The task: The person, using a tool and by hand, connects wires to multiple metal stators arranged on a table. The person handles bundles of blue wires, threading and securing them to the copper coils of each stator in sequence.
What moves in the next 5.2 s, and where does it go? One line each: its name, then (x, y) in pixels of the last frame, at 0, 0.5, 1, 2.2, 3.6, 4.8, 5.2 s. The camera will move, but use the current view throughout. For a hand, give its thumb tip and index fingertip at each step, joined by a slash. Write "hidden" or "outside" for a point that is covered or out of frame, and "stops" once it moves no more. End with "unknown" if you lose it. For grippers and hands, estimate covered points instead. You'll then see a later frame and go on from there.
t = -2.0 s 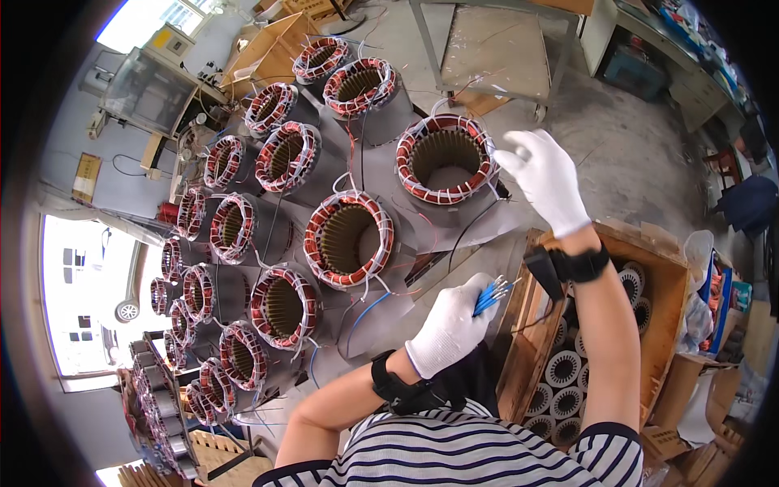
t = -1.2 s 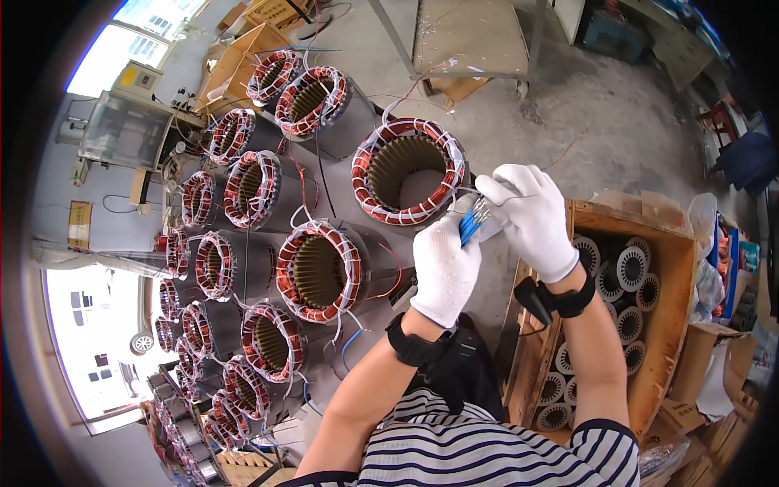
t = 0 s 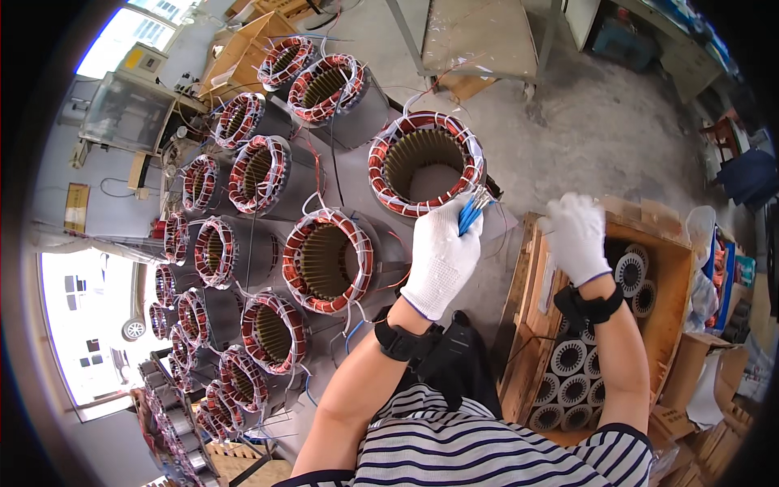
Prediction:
bundle of blue wires: (469, 215) (469, 216) (464, 214) (481, 212) (431, 419) (220, 442) (222, 391)
wheeled metal table loaded with stators: (286, 226) (286, 226) (286, 226) (286, 226) (286, 226) (286, 226) (303, 252)
left hand: (474, 210)/(479, 203) (474, 211)/(477, 203) (474, 212)/(480, 205) (488, 216)/(489, 208) (441, 416)/(465, 407) (216, 435)/(220, 432) (222, 390)/(228, 390)
right hand: (548, 214)/(554, 211) (601, 182)/(601, 156) (508, 210)/(504, 192) (515, 208)/(518, 190) (568, 229)/(562, 216) (317, 406)/(320, 402) (301, 416)/(302, 409)

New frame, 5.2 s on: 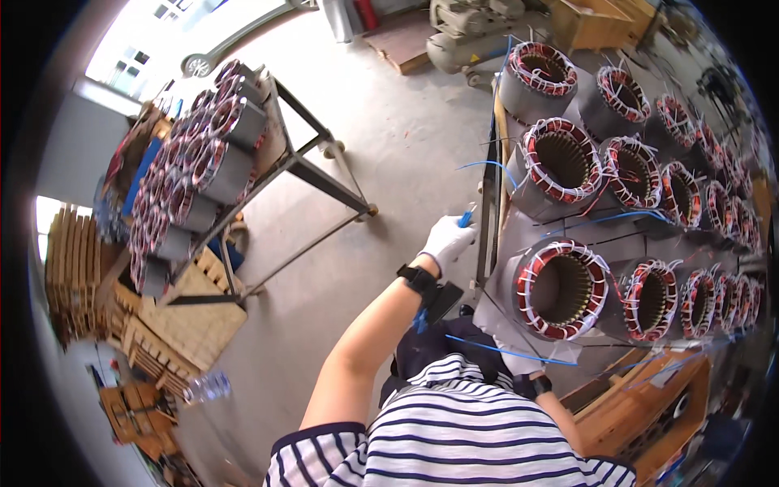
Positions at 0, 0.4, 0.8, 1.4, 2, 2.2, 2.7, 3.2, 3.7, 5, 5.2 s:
bundle of blue wires: (460, 226) (500, 216) (481, 225) (472, 225) (501, 217) (493, 209) (463, 223) (388, 257) (356, 318) (659, 434) (684, 393)
wheeled metal table loaded with stators: (657, 231) (665, 269) (651, 255) (648, 247) (674, 239) (655, 239) (656, 246) (654, 189) stops
left hand: (476, 228)/(473, 235) (511, 222)/(507, 224) (506, 215)/(503, 212) (501, 215)/(499, 214) (517, 224)/(513, 222) (508, 221)/(501, 220) (492, 219)/(491, 220) (391, 262)/(395, 260) (353, 329)/(357, 324) (655, 443)/(652, 438) (684, 402)/(678, 398)
right hand: (507, 341)/(509, 332) (533, 327)/(554, 319) (546, 332)/(548, 317) (520, 334)/(518, 321) (556, 337)/(552, 327) (552, 334)/(549, 324) (531, 340)/(532, 327) (491, 348)/(482, 344) (339, 296)/(327, 295) (660, 441)/(662, 433) (686, 401)/(684, 395)

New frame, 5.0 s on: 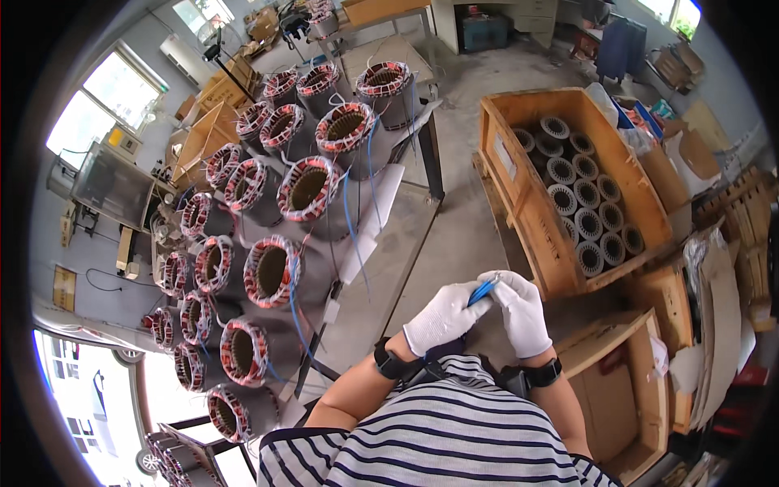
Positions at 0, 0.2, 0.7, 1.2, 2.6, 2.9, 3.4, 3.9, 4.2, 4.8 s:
bundle of blue wires: (481, 292) (457, 226) (393, 230) (404, 227) (379, 196) (384, 196) (408, 166) (403, 135) (406, 117) (381, 36)
wheeled metal table loaded with stators: (250, 237) (250, 237) (284, 204) (282, 202) (256, 240) (279, 197) (307, 185) stops
left hand: (488, 301)/(486, 300) (467, 228)/(465, 234) (402, 212)/(396, 209) (413, 220)/(403, 219) (385, 188)/(378, 191) (388, 195)/(381, 191) (413, 160)/(407, 163) (406, 128)/(404, 133) (406, 112)/(403, 117) (382, 32)/(380, 36)
right hand: (497, 286)/(484, 283) (492, 204)/(480, 209) (417, 161)/(419, 163) (420, 155)/(408, 157) (390, 156)/(390, 162) (414, 133)/(412, 146) (435, 97)/(438, 105) (383, 22)/(386, 39) (380, 31)/(382, 41) (376, 28)/(374, 31)

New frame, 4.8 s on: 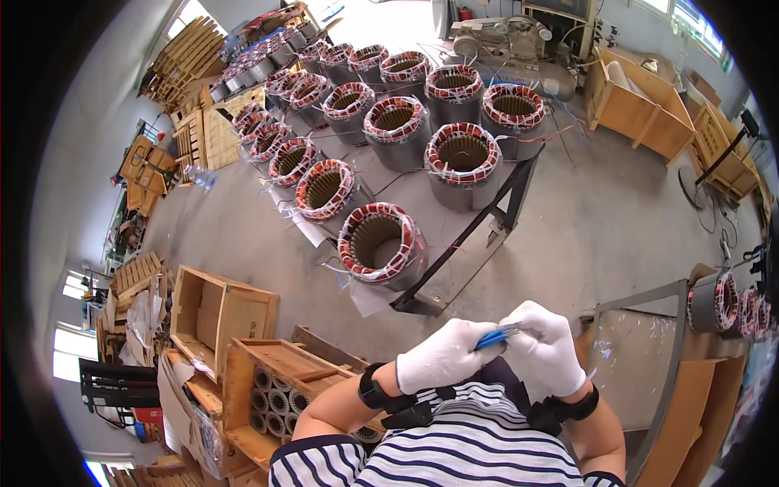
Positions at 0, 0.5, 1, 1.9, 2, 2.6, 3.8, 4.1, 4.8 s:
bundle of blue wires: (491, 338) (527, 274) (449, 250) (456, 202) (456, 202) (451, 205) (451, 196) (459, 199) (454, 258)
single blue wire: hidden hidden (462, 229) (460, 183) (461, 183) (453, 186) (458, 180) (462, 184) (450, 205)
left hand: (501, 347)/(502, 339) (538, 279)/(537, 282) (461, 240)/(462, 238) (462, 197)/(461, 194) (462, 198)/(461, 194) (454, 204)/(457, 197) (454, 195)/(456, 193) (461, 199)/(461, 195) (448, 242)/(449, 226)
right hand: (508, 337)/(502, 329) (542, 269)/(538, 266) (445, 166)/(441, 161) (480, 189)/(463, 168) (479, 189)/(463, 170) (465, 186)/(465, 175) (477, 181)/(472, 177) (470, 187)/(472, 191) (508, 220)/(504, 217)

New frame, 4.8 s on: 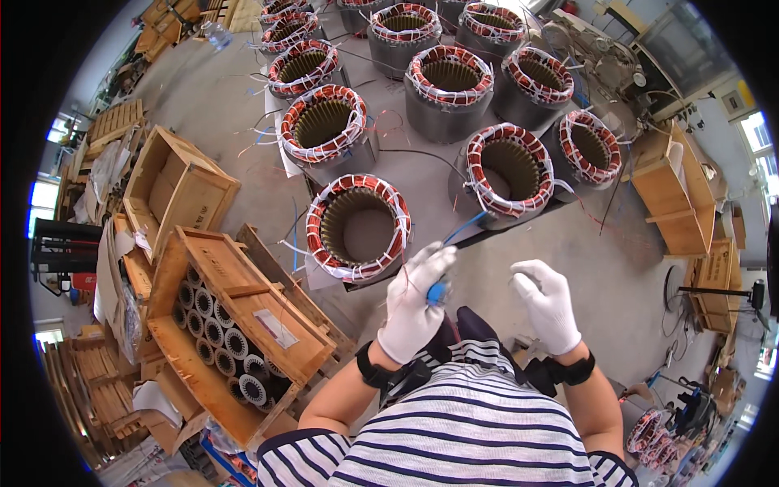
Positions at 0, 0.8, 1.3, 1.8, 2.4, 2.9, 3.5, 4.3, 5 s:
bundle of blue wires: (436, 293) (337, 380) (271, 347) (281, 251) (256, 195) (271, 9) outside (401, 89) (417, 99)
single blue wire: hidden hidden hidden hidden hidden (301, 33) outside (413, 106) (423, 106)
left hand: (438, 270)/(448, 255) (351, 373)/(354, 366) (283, 338)/(296, 324) (276, 267)/(303, 245) (241, 204)/(260, 201) (269, 19)/(271, 27) outside (397, 95)/(393, 100) (408, 101)/(418, 110)
right hand: (514, 280)/(512, 272) outside (414, 400)/(401, 381) (379, 376)/(396, 351) (248, 192)/(261, 183) (405, 83)/(402, 84) (434, 88)/(431, 90) (426, 127)/(433, 124) (422, 110)/(426, 117)

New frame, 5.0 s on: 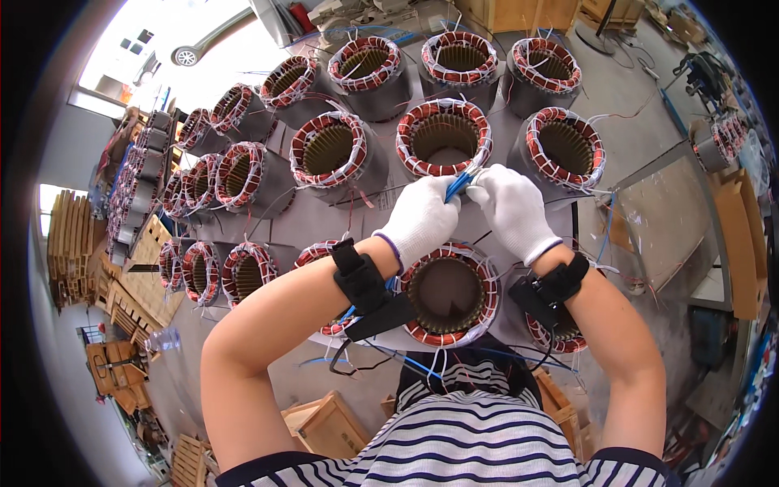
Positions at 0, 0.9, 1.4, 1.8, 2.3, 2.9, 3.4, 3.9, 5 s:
bundle of blue wires: (453, 189) (450, 177) (455, 171) (454, 170) (458, 166) (459, 168) (564, 316) (119, 218) (209, 229)
single blue wire: (465, 187) (467, 188) (467, 188) (468, 188) (472, 185) (474, 183) (402, 227) stops
left hand: (454, 198)/(461, 193) (449, 194)/(462, 190) (452, 193)/(466, 190) (451, 195)/(469, 193) (454, 193)/(471, 190) (459, 189)/(469, 186) (541, 342)/(522, 331) (170, 285)/(162, 264) (226, 203)/(229, 214)
right hand: (471, 191)/(477, 191) (475, 190)/(474, 198) (478, 187)/(481, 202) (476, 197)/(488, 193) (488, 194)/(494, 189) (484, 192)/(489, 186) (553, 336)/(548, 304) (373, 304)/(333, 260) (328, 127)/(338, 128)

